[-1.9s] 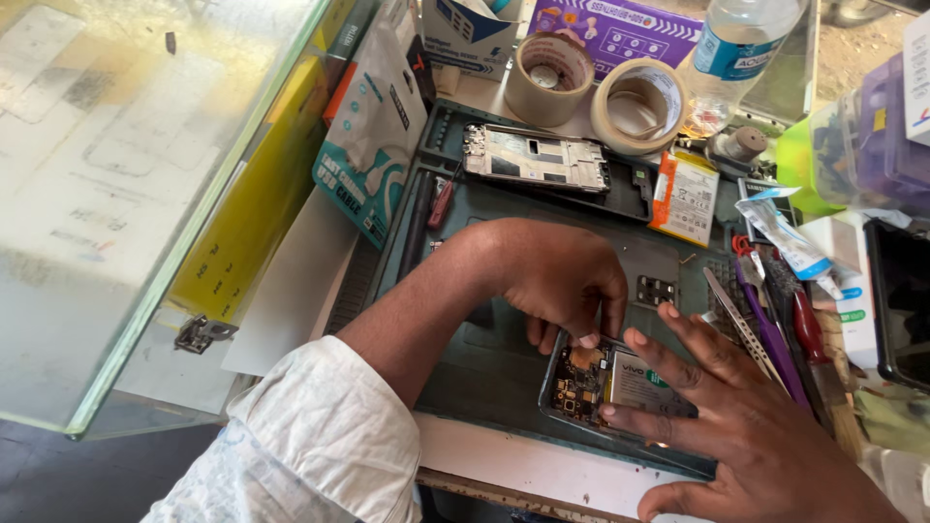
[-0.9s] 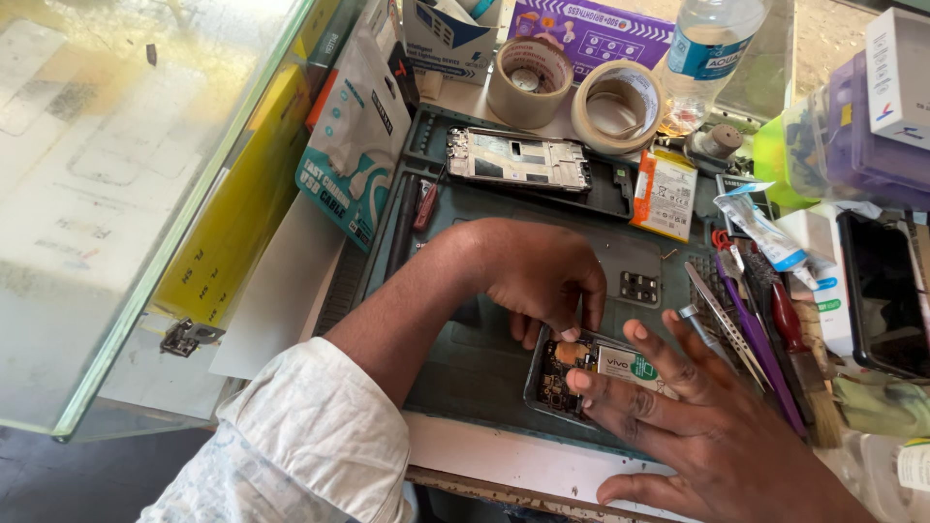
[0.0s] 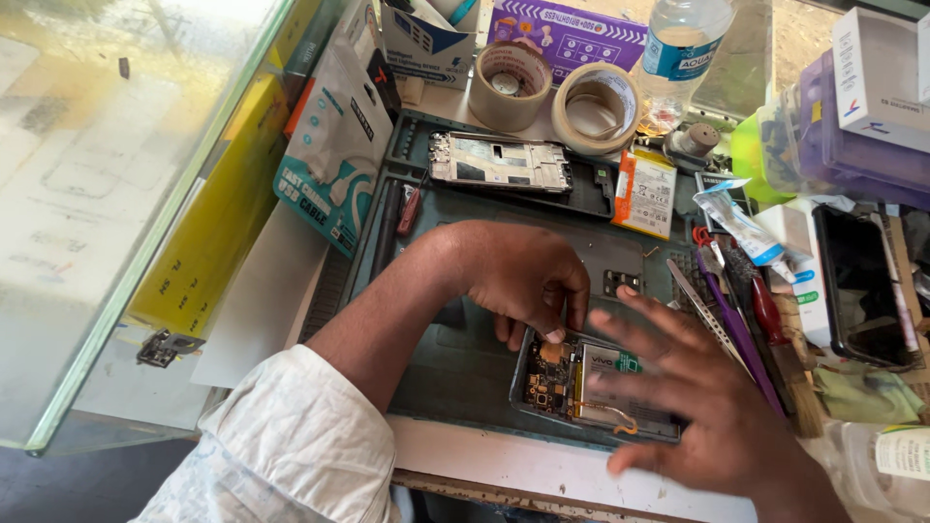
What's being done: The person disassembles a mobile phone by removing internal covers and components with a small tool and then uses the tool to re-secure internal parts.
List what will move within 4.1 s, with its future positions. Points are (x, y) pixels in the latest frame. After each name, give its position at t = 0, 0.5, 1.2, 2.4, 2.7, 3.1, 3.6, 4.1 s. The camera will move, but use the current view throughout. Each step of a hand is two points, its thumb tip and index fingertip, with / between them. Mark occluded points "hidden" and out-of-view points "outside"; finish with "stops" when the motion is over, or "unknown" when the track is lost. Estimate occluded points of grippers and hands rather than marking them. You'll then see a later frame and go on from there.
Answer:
opened Vivo phone with exposed battery: (596, 386) (603, 389) (607, 393) (639, 438) (654, 444) (656, 440) (652, 443) (638, 438)
small black motherboard cover: (448, 314) (448, 314) (444, 291) (658, 341) (677, 339) (681, 341) (648, 335) (597, 412)
thin gray phone rim frame: (596, 391) (603, 395) (608, 400) (639, 445) (654, 454) (657, 447) (652, 455) (647, 446)
left hand: (556, 339)/(568, 328) (570, 316)/(572, 308) (435, 284)/(430, 239) (579, 408)/(559, 341) (594, 471)/(577, 330) (579, 469)/(577, 359) (557, 486)/(570, 371) (554, 487)/(575, 381)
right hand: (609, 477)/(592, 380) (621, 416)/(622, 333) (641, 364)/(643, 327) (667, 332)/(669, 321) (683, 325)/(687, 314) (688, 320)/(685, 281) (652, 314)/(649, 278) (624, 370)/(610, 344)

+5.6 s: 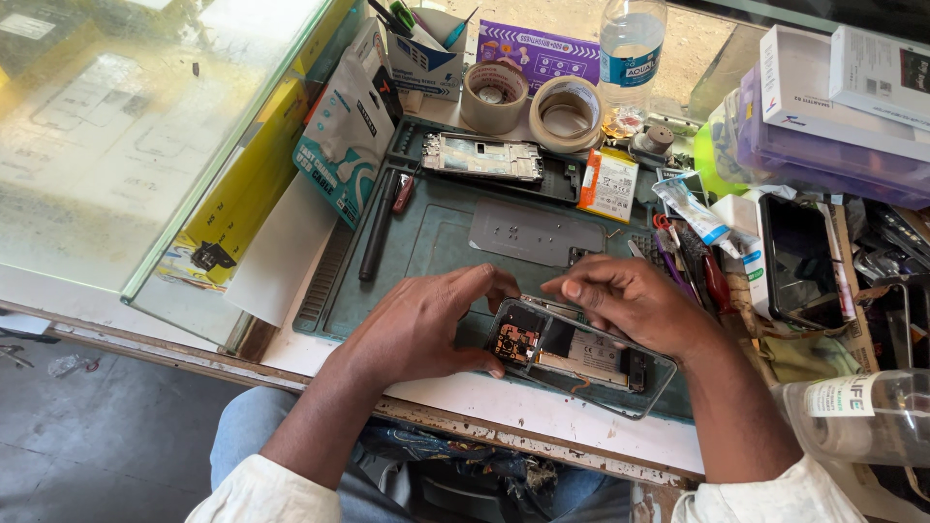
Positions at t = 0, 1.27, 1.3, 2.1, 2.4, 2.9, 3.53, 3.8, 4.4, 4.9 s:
opened Vivo phone with exposed battery: (571, 350) (568, 349) (568, 349) (523, 328) (521, 333) (521, 328) (515, 328) (515, 331) (520, 334) (532, 334)
small black motherboard cover: (526, 336) (526, 336) (526, 336) (515, 328) stops
right hand: (569, 290)/(548, 292) (608, 284)/(540, 291) (603, 288)/(539, 291) (524, 378)/(525, 345) (511, 390)/(512, 362) (510, 390)/(519, 348) (504, 396)/(517, 347) (505, 406)/(519, 355) (516, 407)/(519, 347) (529, 408)/(537, 346)

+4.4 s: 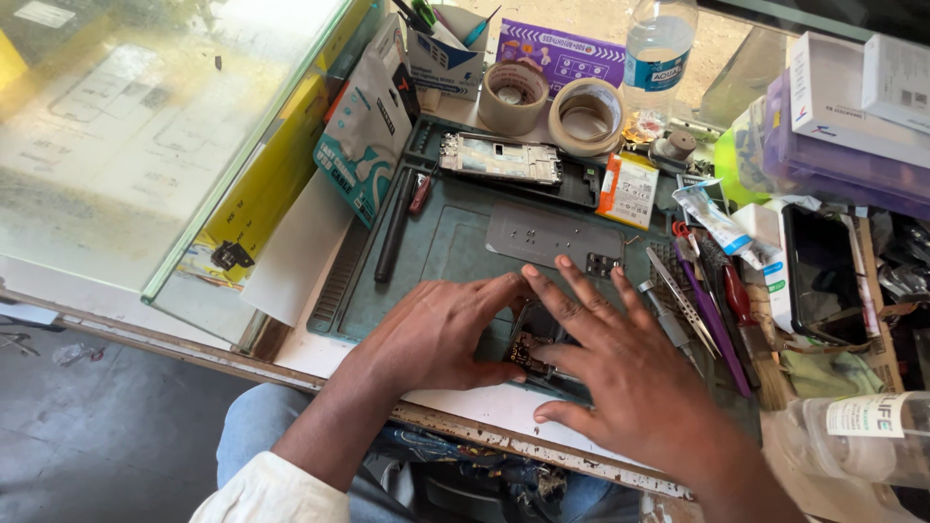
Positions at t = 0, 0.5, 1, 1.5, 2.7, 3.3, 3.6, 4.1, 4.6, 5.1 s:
opened Vivo phone with exposed battery: (538, 343) (550, 343) (567, 354) (573, 349) (577, 349) (576, 350) (575, 349) (570, 357) (548, 351) (545, 349)
left hand: (519, 376)/(523, 292) (520, 377)/(522, 293) (522, 380)/(525, 294) (523, 389)/(535, 284) (514, 384)/(537, 287) (514, 372)/(531, 300) (513, 376)/(529, 299) (519, 351)/(531, 305) (517, 350)/(535, 307) (523, 381)/(535, 304)
right hand: (533, 418)/(536, 356) (546, 420)/(554, 355) (570, 418)/(557, 341) (606, 419)/(577, 319) (593, 406)/(573, 309) (589, 404)/(571, 310) (586, 402)/(576, 310) (563, 397)/(550, 345) (560, 391)/(548, 358) (557, 395)/(545, 347)

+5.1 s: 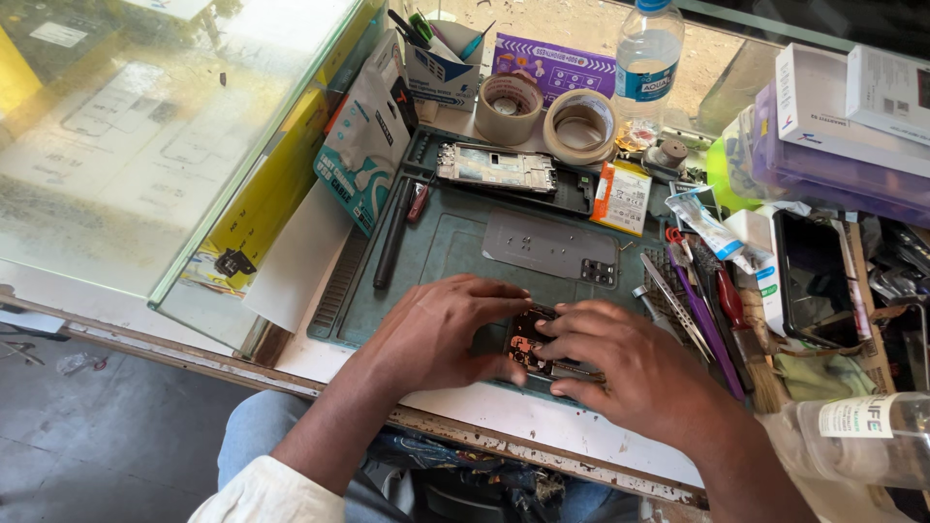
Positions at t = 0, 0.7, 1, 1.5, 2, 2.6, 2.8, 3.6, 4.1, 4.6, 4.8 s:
opened Vivo phone with exposed battery: (541, 349) (570, 350) (574, 350) (577, 354) (574, 360) (600, 366) (599, 371) (589, 331) (575, 313) (575, 301) (573, 298)
small black motherboard cover: (529, 340) (536, 343) (541, 341) (539, 349) (540, 355) hidden hidden (560, 333) (543, 320) (540, 315) (539, 311)
thin gray phone rim frame: hidden (570, 350) (574, 350) (577, 354) (574, 360) hidden hidden (589, 331) (575, 313) (575, 301) (573, 298)
left hand: (519, 379)/(530, 305) (517, 389)/(524, 308) (517, 390)/(528, 303) (533, 312)/(519, 322) (551, 309)/(532, 319) (592, 325)/(572, 323) (591, 325)/(564, 332) (558, 291)/(537, 313) (536, 276)/(517, 307) (527, 268)/(517, 297) (526, 268)/(518, 298)
right hand: (553, 393)/(541, 347) (551, 397)/(556, 305) (557, 396)/(571, 306) (559, 397)/(573, 312) (553, 400)/(573, 311) (568, 394)/(584, 318) (584, 406)/(596, 306) (667, 297)/(652, 340) (634, 354)/(624, 355) (607, 365)/(592, 359) (565, 361)/(557, 350)

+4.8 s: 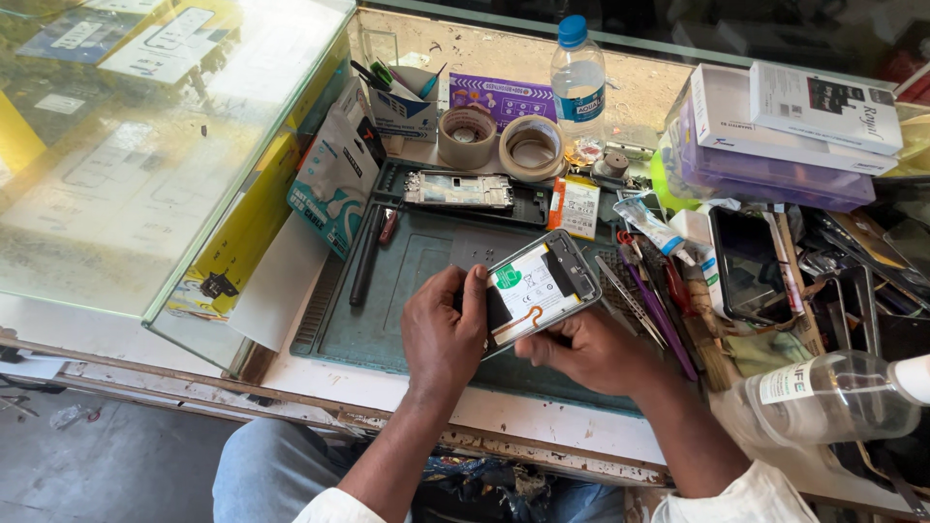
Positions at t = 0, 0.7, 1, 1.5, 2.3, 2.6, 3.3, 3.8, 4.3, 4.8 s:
opened Vivo phone with exposed battery: (526, 292) (556, 349) (558, 357) (557, 357) (545, 337) (542, 338) (545, 339) (544, 341) stops
small black motherboard cover: (496, 307) hidden hidden hidden (505, 325) (501, 326) (504, 328) (512, 333) stops
thin gray phone rim frame: (526, 292) (556, 345) hidden hidden (545, 337) (542, 338) (545, 339) (544, 341) stops
left hand: (478, 268)/(477, 296) (545, 321)/(521, 327) (548, 332)/(533, 329) (541, 340)/(535, 337) (470, 331)/(487, 251) (461, 319)/(483, 251) (472, 319)/(490, 265) (495, 319)/(501, 283) (499, 328)/(505, 305) (501, 327)/(507, 304)
right hand: (523, 350)/(519, 343) (580, 351)/(565, 337) (565, 355)/(557, 352) (555, 365)/(582, 364) (564, 322)/(559, 309) (569, 325)/(567, 309) (585, 325)/(583, 309) (586, 318)/(586, 308) (585, 342)/(608, 333) (587, 338)/(599, 319)

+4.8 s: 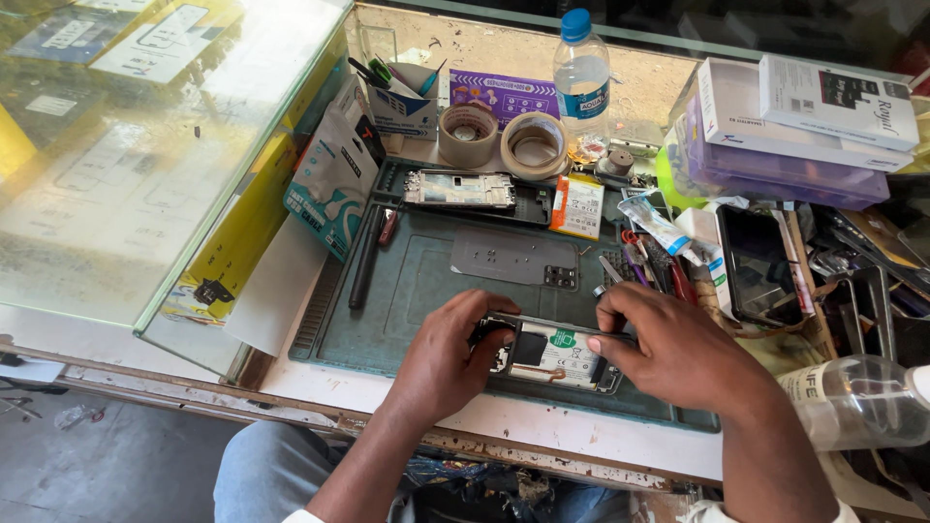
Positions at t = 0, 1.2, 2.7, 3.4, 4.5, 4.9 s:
small black motherboard cover: (517, 346) (497, 351) (501, 345) stops
left hand: (505, 332)/(510, 310) (498, 331)/(486, 306) (503, 332)/(492, 303) (499, 315)/(489, 302) stops
right hand: (592, 344)/(605, 325) (549, 340)/(570, 320) (551, 337)/(569, 315) (573, 330)/(564, 308) (600, 348)/(607, 339) (601, 351)/(601, 335)

